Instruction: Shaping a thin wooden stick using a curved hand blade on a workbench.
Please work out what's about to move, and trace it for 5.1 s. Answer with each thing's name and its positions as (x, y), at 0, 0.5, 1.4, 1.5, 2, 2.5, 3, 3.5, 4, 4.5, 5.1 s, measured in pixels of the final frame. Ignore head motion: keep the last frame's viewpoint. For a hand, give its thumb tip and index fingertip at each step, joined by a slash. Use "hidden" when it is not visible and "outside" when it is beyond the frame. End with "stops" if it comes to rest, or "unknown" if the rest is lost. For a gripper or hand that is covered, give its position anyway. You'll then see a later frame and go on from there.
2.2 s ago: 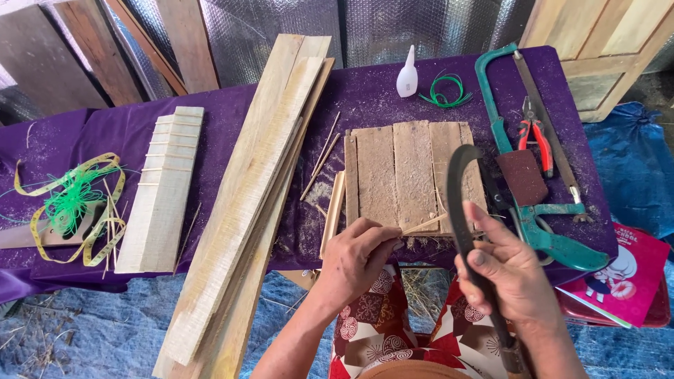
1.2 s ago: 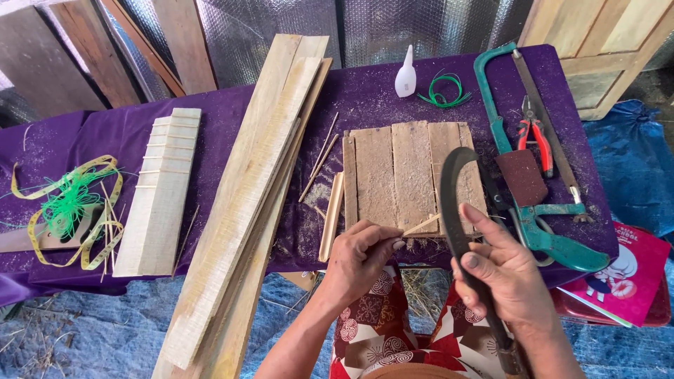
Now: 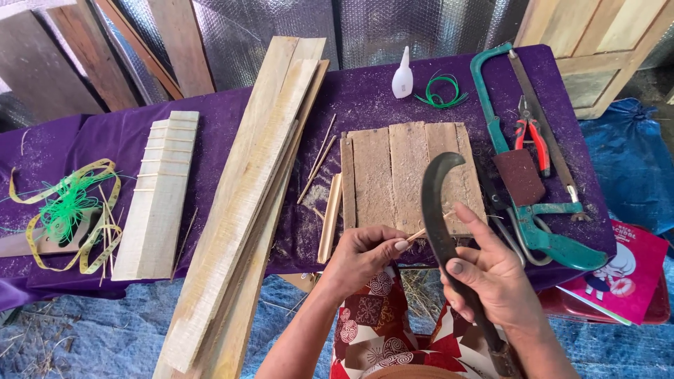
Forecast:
curved hooked hand blade: (447, 259) (483, 250) (472, 250) (466, 254) (458, 252) (461, 255) (436, 264) (499, 247) (430, 265) (468, 250) (466, 250)
thin wooden stick: (417, 234) (360, 189) (445, 213) (441, 220) (429, 238) (439, 231) (439, 226) (420, 248) (433, 225) (404, 229) (424, 238)
left hand: (403, 245)/(408, 244) (368, 203)/(374, 194) (352, 214)/(357, 203) (380, 225)/(390, 218) (415, 257)/(426, 257) (400, 253)/(413, 253) (402, 246)/(414, 247) (379, 266)/(393, 267) (394, 246)/(405, 248) (382, 234)/(403, 238) (388, 252)/(408, 255)
right hand: (454, 264)/(458, 202) (492, 249)/(476, 226) (482, 249)/(469, 210) (480, 252)/(466, 214) (466, 252)/(456, 210) (466, 259)/(456, 210) (443, 273)/(432, 223) (501, 245)/(497, 196) (439, 272)/(426, 224) (474, 252)/(466, 200) (475, 253)/(466, 211)

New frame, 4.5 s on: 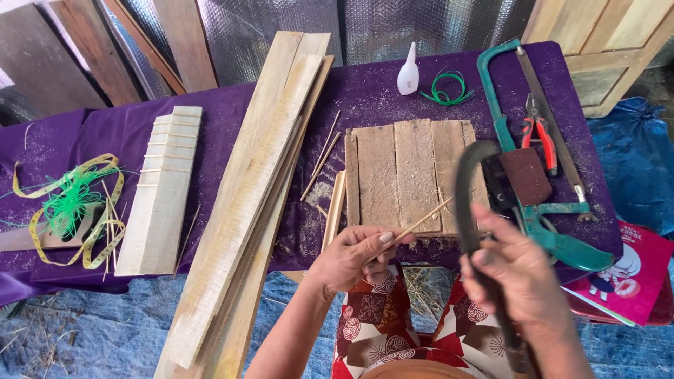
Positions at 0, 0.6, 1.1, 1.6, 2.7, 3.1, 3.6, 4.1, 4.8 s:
curved hooked hand blade: (474, 252) (472, 251) (431, 267) (494, 247) (454, 260) (453, 263) (432, 269) (473, 254) (497, 242)
thin wooden stick: (409, 230) (429, 239) (439, 223) (424, 247) (436, 232) (444, 235) (440, 225) (409, 232) (421, 237)
left hand: (387, 234)/(408, 238) (393, 253)/(413, 255) (404, 240)/(399, 261) (391, 262)/(412, 262) (399, 243)/(417, 237) (402, 246)/(420, 239) (398, 238)/(410, 239) (387, 235)/(409, 223) (388, 243)/(411, 232)
right hand: (480, 254)/(472, 200) (482, 254)/(472, 211) (438, 275)/(435, 211) (498, 249)/(493, 200) (460, 265)/(457, 209) (465, 272)/(453, 225) (441, 279)/(431, 222) (480, 261)/(475, 206) (499, 245)/(493, 196)

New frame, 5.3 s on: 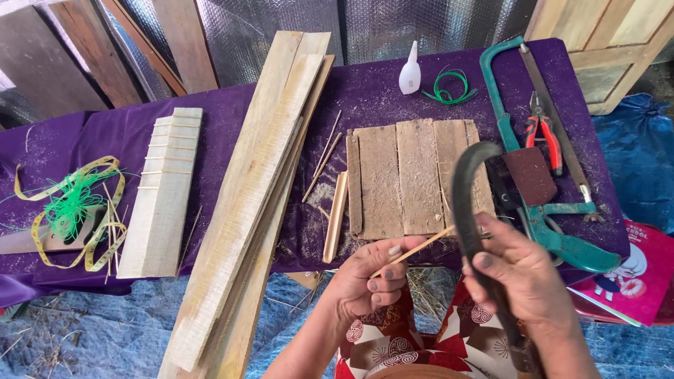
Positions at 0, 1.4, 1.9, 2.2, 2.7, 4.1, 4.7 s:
curved hooked hand blade: (474, 253) (486, 270) (460, 268) (479, 265) (456, 280) (472, 274) (493, 242)
thin wooden stick: (424, 244) (425, 262) (418, 254) (398, 259) (422, 231) (503, 222) (422, 220)
left hand: (390, 245)/(418, 237) (422, 265)/(431, 262) (419, 260)/(425, 249) (396, 240)/(400, 236) (397, 242)/(389, 230) (466, 230)/(488, 226) (390, 227)/(405, 227)
right hand: (481, 258)/(474, 209) (495, 259)/(464, 217) (469, 275)/(455, 218) (488, 263)/(472, 210) (465, 280)/(444, 222) (477, 288)/(485, 218) (501, 243)/(497, 188)

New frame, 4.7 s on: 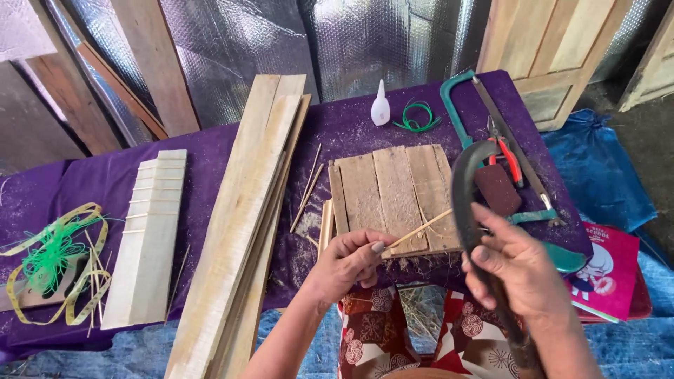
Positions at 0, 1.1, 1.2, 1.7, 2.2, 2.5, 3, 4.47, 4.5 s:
curved hooked hand blade: (474, 249) (425, 259) (444, 253) (427, 260) (457, 250) (414, 271) (454, 252) (417, 269) (412, 270)
thin wooden stick: (409, 236) (428, 222) (420, 232) (423, 220) (415, 237) (425, 227) (412, 231) (417, 227) (416, 226)
left hand: (380, 245)/(394, 244) (395, 239)/(407, 239) (391, 243)/(405, 240) (394, 235)/(408, 234) (389, 243)/(406, 241) (395, 239)/(412, 233) (387, 237)/(405, 231) (384, 239)/(399, 239) (385, 239)/(398, 242)
right hand: (480, 250)/(471, 201) (431, 266)/(422, 216) (449, 254)/(437, 214) (433, 264)/(432, 207) (462, 253)/(453, 214) (422, 277)/(416, 219) (459, 249)/(452, 199) (426, 273)/(423, 214) (420, 278)/(417, 217)

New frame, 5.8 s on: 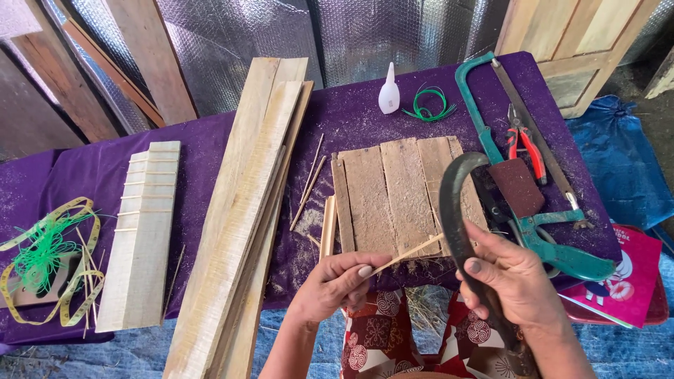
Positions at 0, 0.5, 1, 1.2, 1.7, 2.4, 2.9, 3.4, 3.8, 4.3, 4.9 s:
curved hooked hand blade: (463, 259) (473, 256) (432, 273) (437, 271) (445, 267) (447, 268) (448, 270) (459, 268) (431, 281) (490, 264) (472, 265)
thin wooden stick: (400, 258) (408, 257) (414, 247) (412, 246) (403, 252) (384, 223) (415, 241) (456, 242) (455, 230) (418, 234) (435, 243)
left hand: (369, 270)/(386, 260) (374, 276)/(390, 261) (404, 261)/(414, 251) (402, 261)/(411, 247) (392, 264)/(399, 253) (387, 234)/(392, 230) (388, 244)/(387, 238) (411, 280)/(419, 275) (405, 266)/(412, 261) (376, 264)/(384, 260) (385, 271)/(391, 263)
right hand: (472, 265)/(465, 218) (480, 260)/(472, 215) (439, 279)/(449, 206) (445, 277)/(448, 207) (453, 272)/(445, 211) (456, 270)/(436, 259) (458, 270)/(440, 228) (467, 268)/(453, 218) (440, 288)/(426, 232) (499, 263)/(487, 216) (478, 263)/(465, 221)

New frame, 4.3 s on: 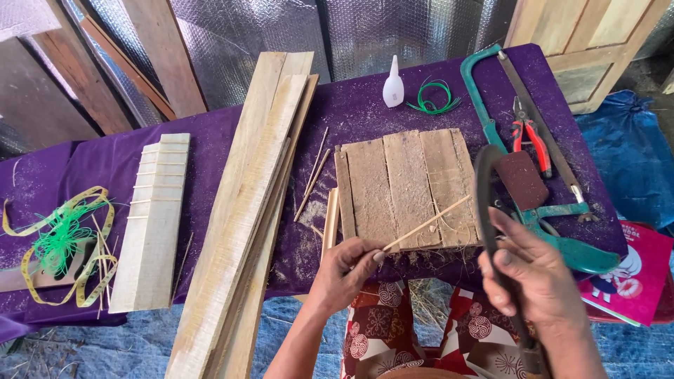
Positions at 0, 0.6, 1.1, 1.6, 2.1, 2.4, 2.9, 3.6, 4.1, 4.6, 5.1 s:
curved hooked hand blade: (493, 256) (476, 257) (425, 271) (484, 250) (470, 254) (452, 259) (449, 258) (463, 254) (469, 252) (468, 250) (450, 256)
thin wooden stick: (423, 226) (439, 235) (451, 220) (439, 230) (430, 221) (437, 220) (438, 219) (408, 242) (409, 245) (410, 244) (414, 263)
left hand: (381, 256)/(389, 252) (389, 262)/(395, 254) (399, 251)/(401, 248) (387, 255)/(393, 247) (384, 253)/(388, 245) (392, 254)/(393, 245) (393, 254)/(395, 245) (384, 260)/(388, 256) (382, 265)/(384, 261) (384, 266)/(386, 264) (413, 270)/(420, 265)
right hand: (502, 255)/(491, 208) (481, 255)/(470, 213) (432, 280)/(423, 227) (492, 251)/(485, 208) (477, 257)/(466, 209) (460, 265)/(448, 214) (454, 260)/(445, 208) (473, 262)/(484, 195) (477, 260)/(482, 202) (477, 258)/(478, 203) (461, 263)/(448, 219)

